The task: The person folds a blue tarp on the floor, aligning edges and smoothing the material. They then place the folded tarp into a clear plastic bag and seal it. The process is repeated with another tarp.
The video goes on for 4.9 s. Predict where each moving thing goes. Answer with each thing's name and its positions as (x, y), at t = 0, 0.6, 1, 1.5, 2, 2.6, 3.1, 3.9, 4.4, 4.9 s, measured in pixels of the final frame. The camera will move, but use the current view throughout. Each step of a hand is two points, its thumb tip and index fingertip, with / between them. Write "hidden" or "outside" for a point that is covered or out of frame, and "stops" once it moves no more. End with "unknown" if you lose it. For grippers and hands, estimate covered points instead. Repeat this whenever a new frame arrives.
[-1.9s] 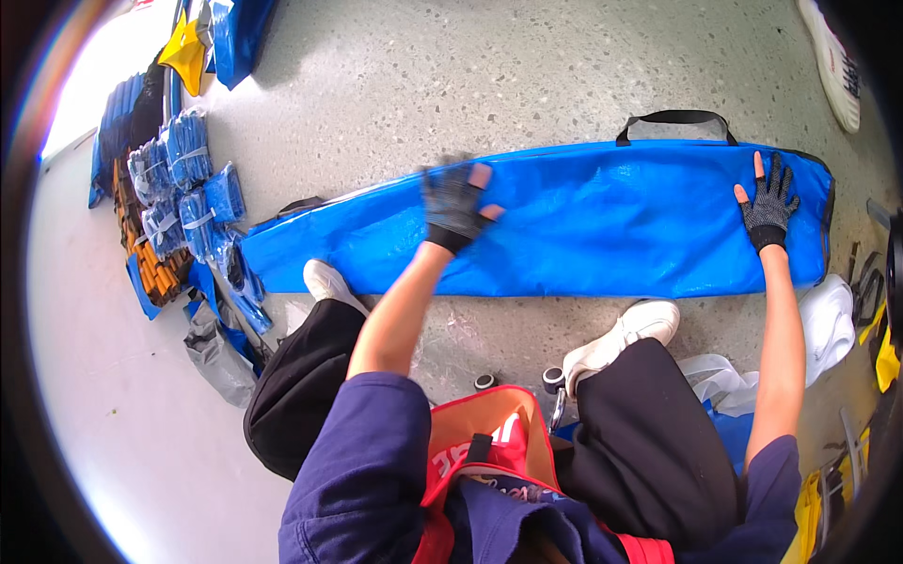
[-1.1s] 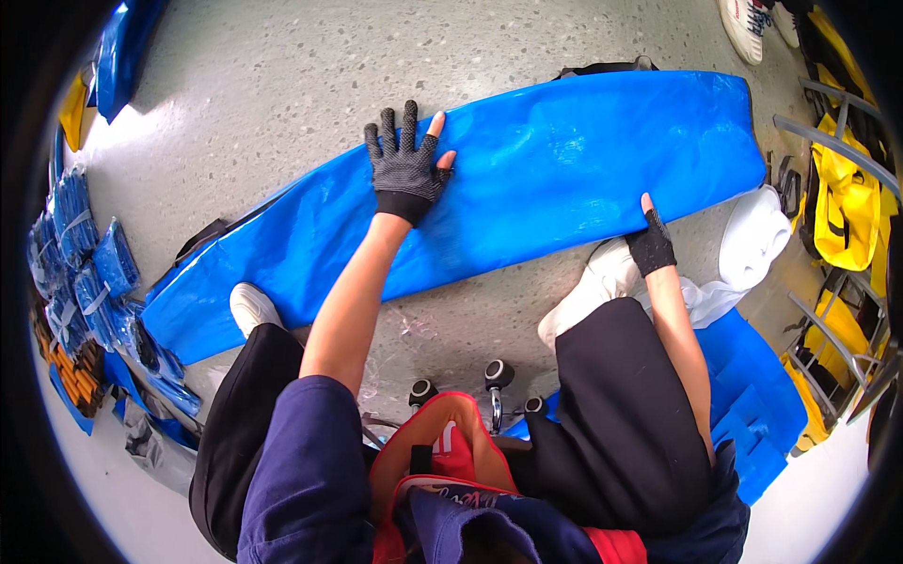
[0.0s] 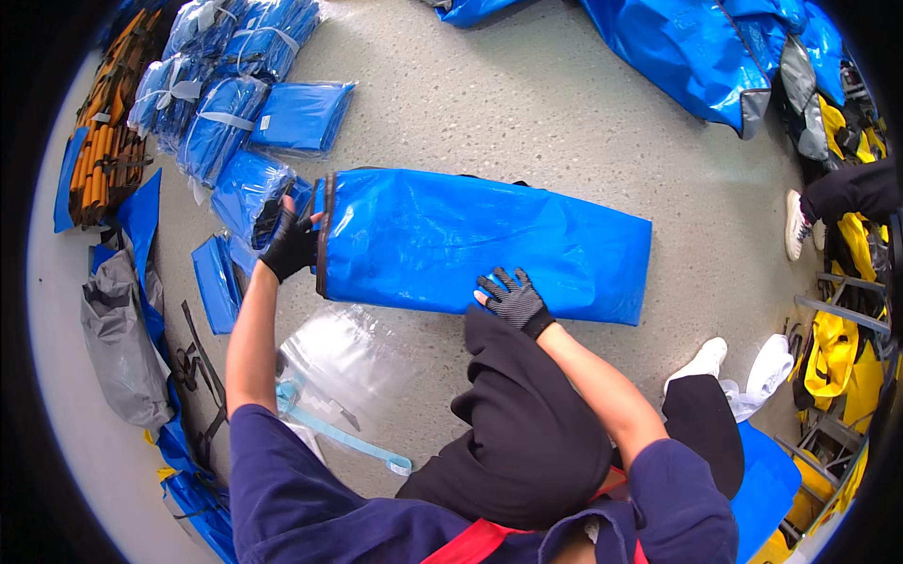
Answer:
blue tarp cover with black handle: (480, 243) (489, 262) (529, 252) (522, 242) (520, 238) (557, 248) (564, 260) (583, 282) (585, 293) (580, 273)
left hand: (289, 194)/(335, 215) (323, 231)/(316, 225) (399, 187)/(392, 186) (424, 189)/(409, 179) (459, 236)/(457, 215) (550, 251)/(551, 223) (513, 253)/(496, 227) (552, 307)/(531, 297) (617, 294)/(617, 256) (621, 285)/(620, 259)
right hand: (489, 316)/(476, 291) (585, 290)/(605, 266) (627, 306)/(643, 299) (505, 238)/(504, 202) (449, 197)/(424, 177) (569, 235)/(546, 224) (566, 249)/(554, 240) (550, 260)/(559, 228) (661, 316)/(679, 312) (619, 316)/(639, 280)

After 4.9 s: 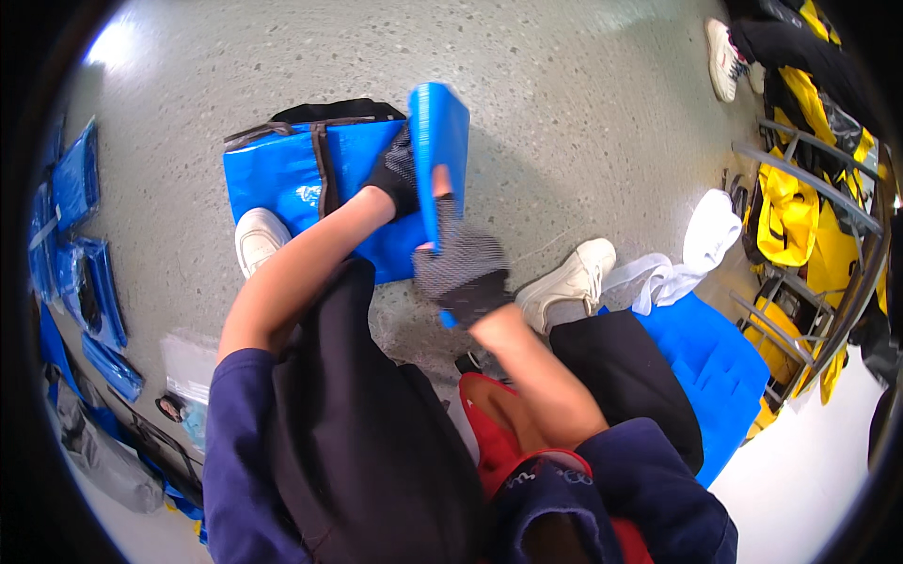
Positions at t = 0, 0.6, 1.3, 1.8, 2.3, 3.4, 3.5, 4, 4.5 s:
blue tarp cover with black handle: (360, 190) (360, 200) (290, 203) (296, 210) (307, 203) (228, 291) (230, 286) (209, 285) (198, 304)
left hand: (444, 177)/(439, 140) (376, 190)/(348, 146) (253, 239)/(265, 212) (273, 247)/(261, 236) (308, 249)/(261, 233) (175, 398)/(172, 405) (183, 397)/(178, 404) (244, 346)/(223, 354) (243, 344)/(222, 350)
right hand: (422, 244)/(449, 174) (440, 210)/(485, 176) (239, 240)/(265, 180) (254, 197)/(242, 161) (243, 167)/(259, 132) (197, 272)/(210, 240) (197, 273)/(214, 239) (174, 275)/(193, 245) (163, 302)/(179, 267)

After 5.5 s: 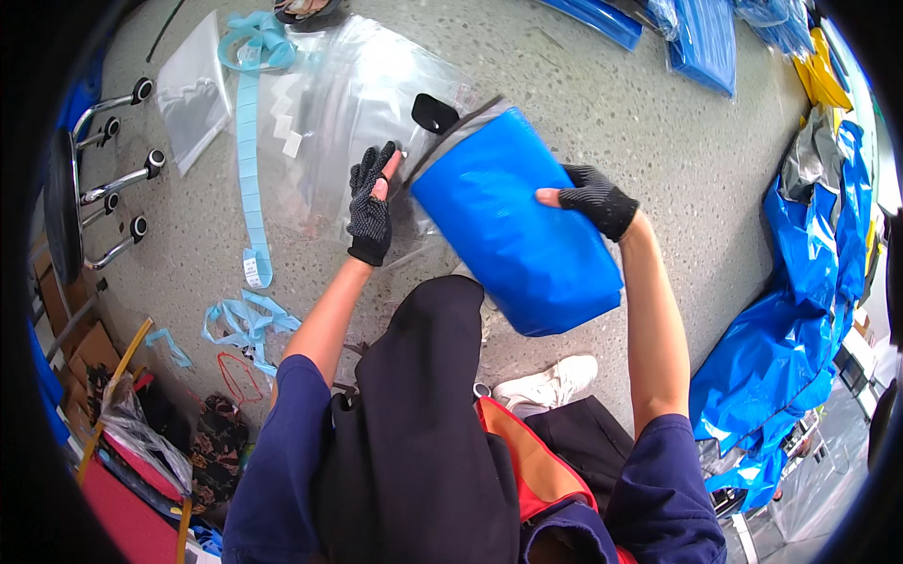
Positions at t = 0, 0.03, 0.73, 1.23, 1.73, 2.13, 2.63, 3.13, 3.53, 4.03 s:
blue tarp cover with black handle: (515, 219) (505, 224) (480, 247) (478, 243) (474, 246) (476, 248) (476, 249) (472, 248) stops
clear plastic bag: (392, 134) (392, 135) (383, 133) (385, 130) (385, 130) (377, 125) (378, 124) (379, 125) (379, 118) (385, 117)
left hand: (390, 179)/(399, 152) (388, 179)/(399, 151) (387, 188)/(380, 191) (379, 209)/(373, 205) (365, 226)/(361, 223) (370, 200)/(360, 202) (380, 178)/(366, 180) (389, 187)/(389, 200) (382, 167)/(384, 173) (425, 135)/(415, 133)
right hand: (535, 202)/(529, 183) (528, 204)/(521, 183) (427, 173)/(445, 139) (437, 165)/(456, 152) (436, 166)/(457, 150) (442, 148)/(458, 141) (454, 134)/(463, 137) (451, 124)/(458, 122) (450, 115)/(454, 113) (448, 179)/(483, 157)

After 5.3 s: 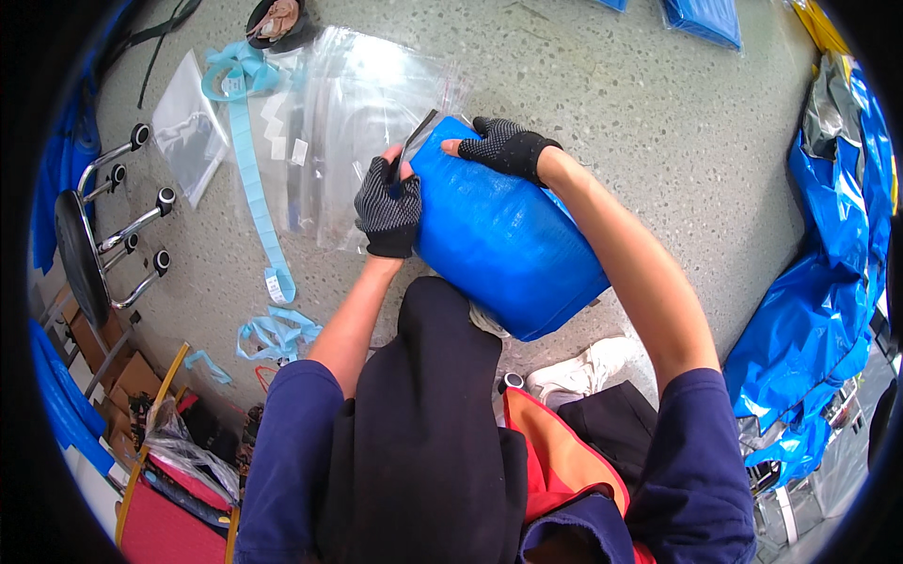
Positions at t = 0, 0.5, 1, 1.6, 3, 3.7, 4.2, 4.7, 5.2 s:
blue tarp cover with black handle: (501, 233) (510, 246) hidden hidden outside outside outside outside outside
clear plastic bag: (388, 127) (388, 141) hidden hidden outside outside outside outside outside
left hand: (410, 162)/(399, 147) (449, 207)/(444, 180) unknown
right hand: (440, 151)/(470, 134) (476, 159)/(494, 143) unknown

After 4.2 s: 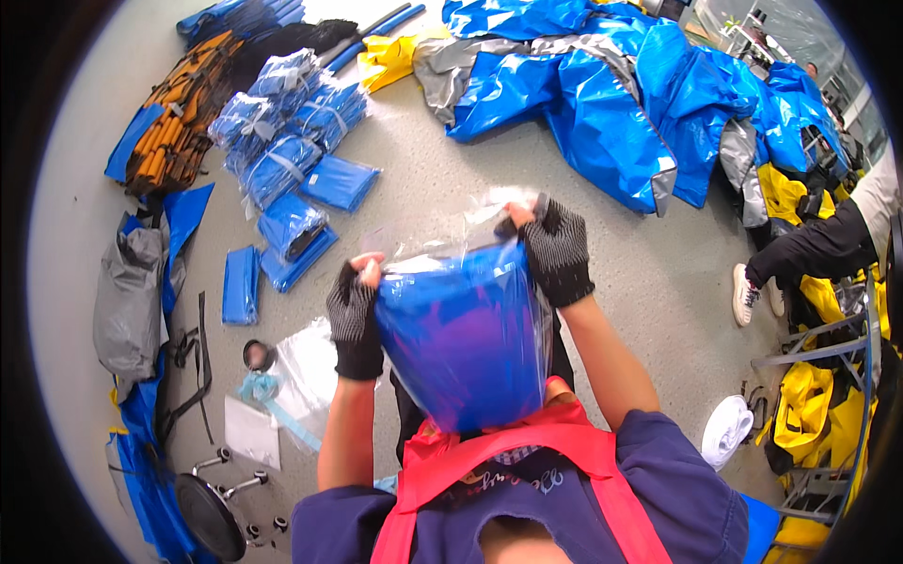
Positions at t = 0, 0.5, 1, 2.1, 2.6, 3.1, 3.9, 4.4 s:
blue tarp cover with black handle: (461, 336) (465, 341) (468, 340) (458, 335) (473, 326) (502, 381) (278, 216) (284, 207)
clear plastic bag: (459, 317) (460, 323) (465, 330) (458, 323) (472, 322) (499, 376) (278, 216) (284, 207)
blue tarp cover with silver lining: (571, 106) (571, 106) (571, 106) (571, 106) (571, 106) (571, 106) (572, 96) (567, 83)
left hand: (372, 268)/(381, 263) (368, 246)/(380, 241) (354, 234)/(376, 236) (330, 245)/(354, 234) (363, 335)/(386, 321) (522, 305)/(486, 296) (259, 252)/(263, 268) (444, 172)/(415, 145)
right hand: (513, 206)/(505, 211) (508, 170)/(511, 158) (410, 161)/(412, 153) (533, 194)/(508, 203) (540, 287)/(521, 278) (542, 301)/(548, 282) (620, 203)/(646, 186) (611, 237)/(599, 205)

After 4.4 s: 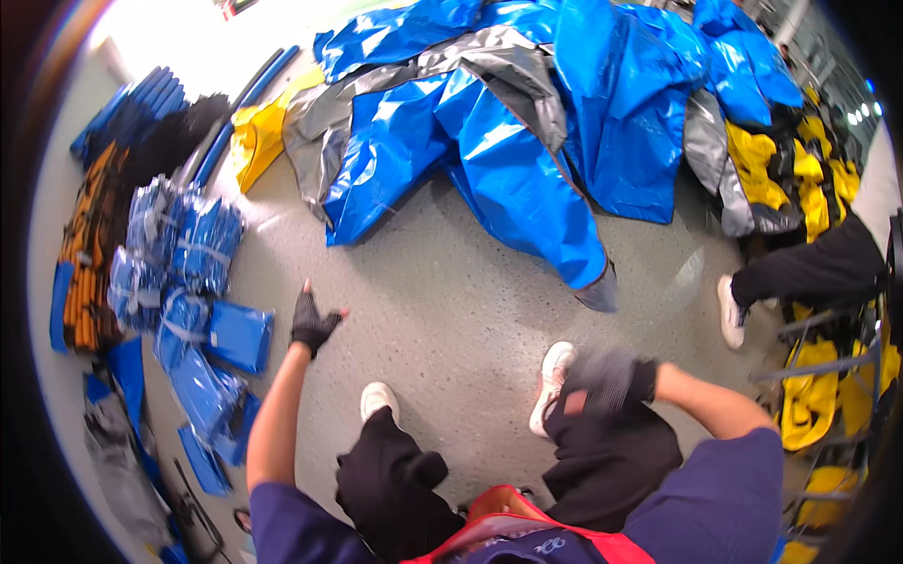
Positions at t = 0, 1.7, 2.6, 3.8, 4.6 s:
blue tarp cover with silver lining: (473, 148) (524, 452) (477, 242) (387, 317) (329, 397)
left hand: (345, 314)/(304, 282) (300, 508)/(297, 499) (256, 389)/(259, 399) (233, 406)/(233, 401) (325, 494)/(325, 498)
right hand: (570, 405)/(551, 348) (823, 450)/(829, 427) (634, 318)/(670, 315) (621, 339)/(623, 344) (308, 295)/(307, 287)

